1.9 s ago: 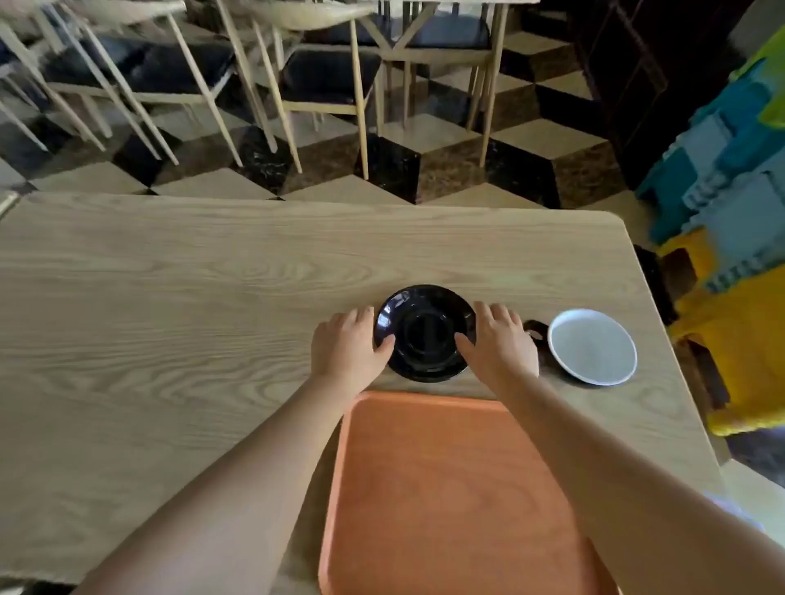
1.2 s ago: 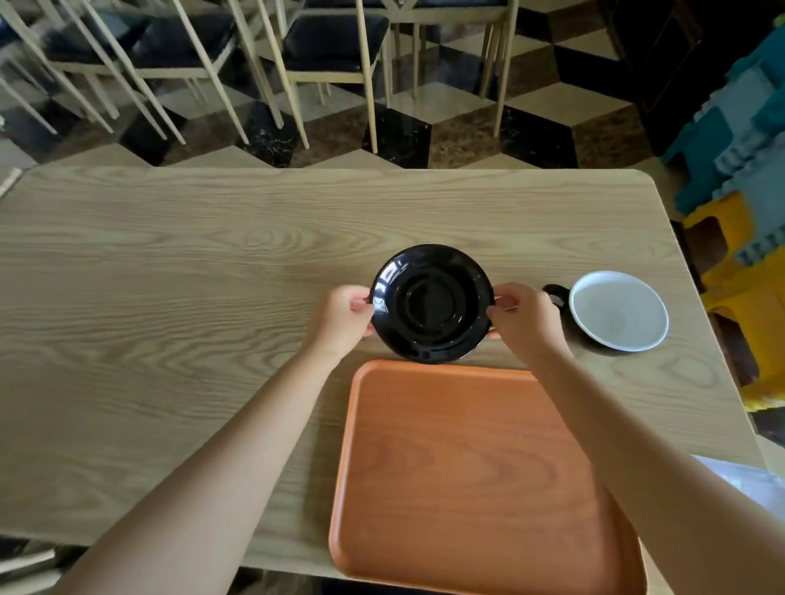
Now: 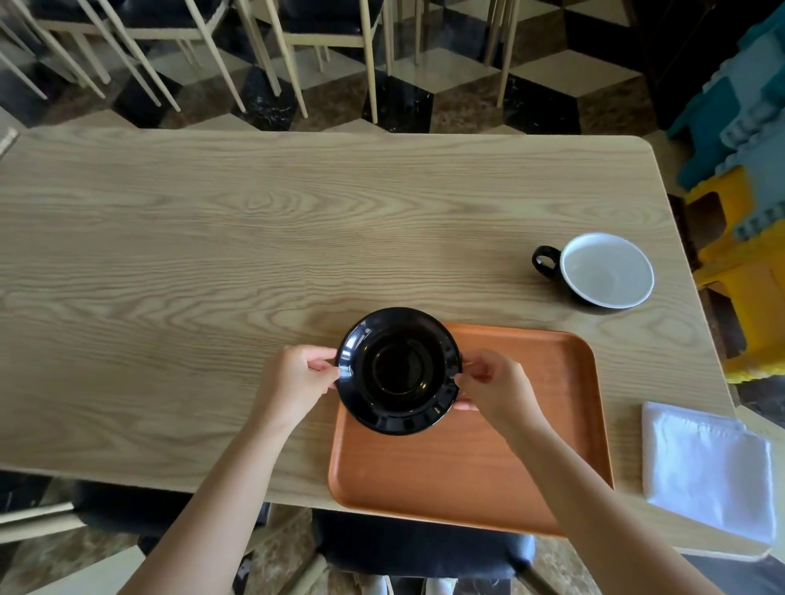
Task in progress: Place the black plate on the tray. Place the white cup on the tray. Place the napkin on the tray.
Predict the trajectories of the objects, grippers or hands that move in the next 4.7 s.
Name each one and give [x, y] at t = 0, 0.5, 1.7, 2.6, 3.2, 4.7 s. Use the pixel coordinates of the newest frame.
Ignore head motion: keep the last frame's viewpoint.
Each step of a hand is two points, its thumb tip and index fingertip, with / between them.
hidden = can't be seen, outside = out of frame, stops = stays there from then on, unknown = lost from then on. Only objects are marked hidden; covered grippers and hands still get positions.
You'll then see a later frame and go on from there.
white cup with black handle: [605, 272] [605, 272] [600, 275] [560, 366] [561, 354] [560, 354]
folded white napkin: [708, 470] [708, 470] [708, 470] [708, 470] [708, 470] [683, 491]
left hand: [337, 373]/[342, 351] [340, 373]/[336, 354] [575, 308]/[560, 269] [520, 408]/[520, 364] [523, 386]/[518, 341] [655, 473]/[671, 464]
right hand: [463, 380]/[449, 363] [463, 379]/[452, 362] [601, 313]/[639, 243] [578, 414]/[593, 323] [575, 402]/[597, 316] [713, 492]/[723, 458]

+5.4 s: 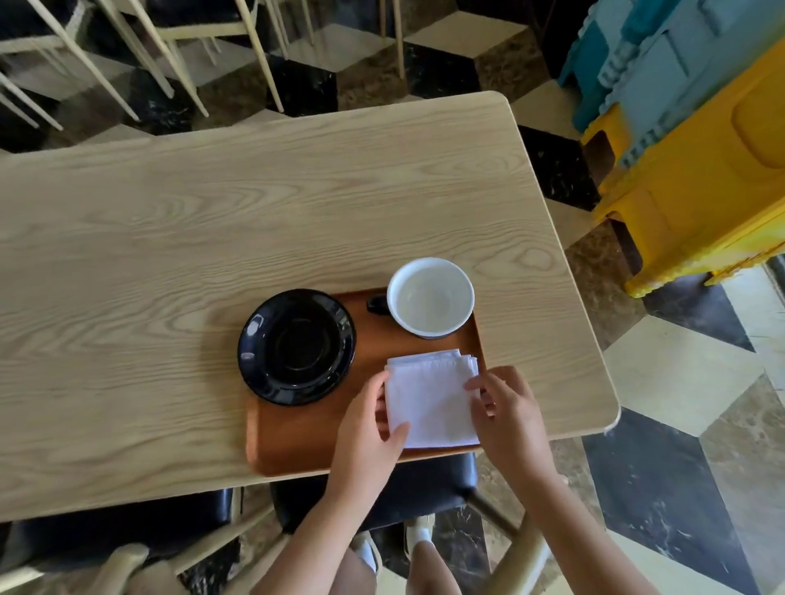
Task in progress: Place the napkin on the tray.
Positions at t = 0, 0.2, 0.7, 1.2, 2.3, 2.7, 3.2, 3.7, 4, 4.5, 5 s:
black plate: [297, 346] [297, 346] [297, 346] [295, 345] [307, 376] [302, 376] stops
white cup with black handle: [430, 298] [430, 298] [430, 298] [430, 298] [430, 298] [430, 298] [432, 298] [418, 305] [410, 313] stops
left hand: [409, 423]/[392, 370] [410, 436]/[399, 381] [411, 453]/[402, 403] [306, 431]/[301, 382] [279, 473]/[278, 425] [283, 422]/[283, 396] [396, 301]/[386, 287] [382, 308]/[379, 285] [372, 318]/[372, 294] [425, 421]/[433, 380] [409, 437]/[422, 404]
right hand: [475, 397]/[465, 388] [457, 420]/[456, 397] [452, 430]/[460, 392] [361, 424]/[354, 381] [346, 450]/[347, 415] [350, 411]/[354, 394] [462, 306]/[465, 275] [462, 307]/[446, 285] [450, 313]/[439, 286] [451, 402]/[445, 364] [444, 417]/[442, 380]

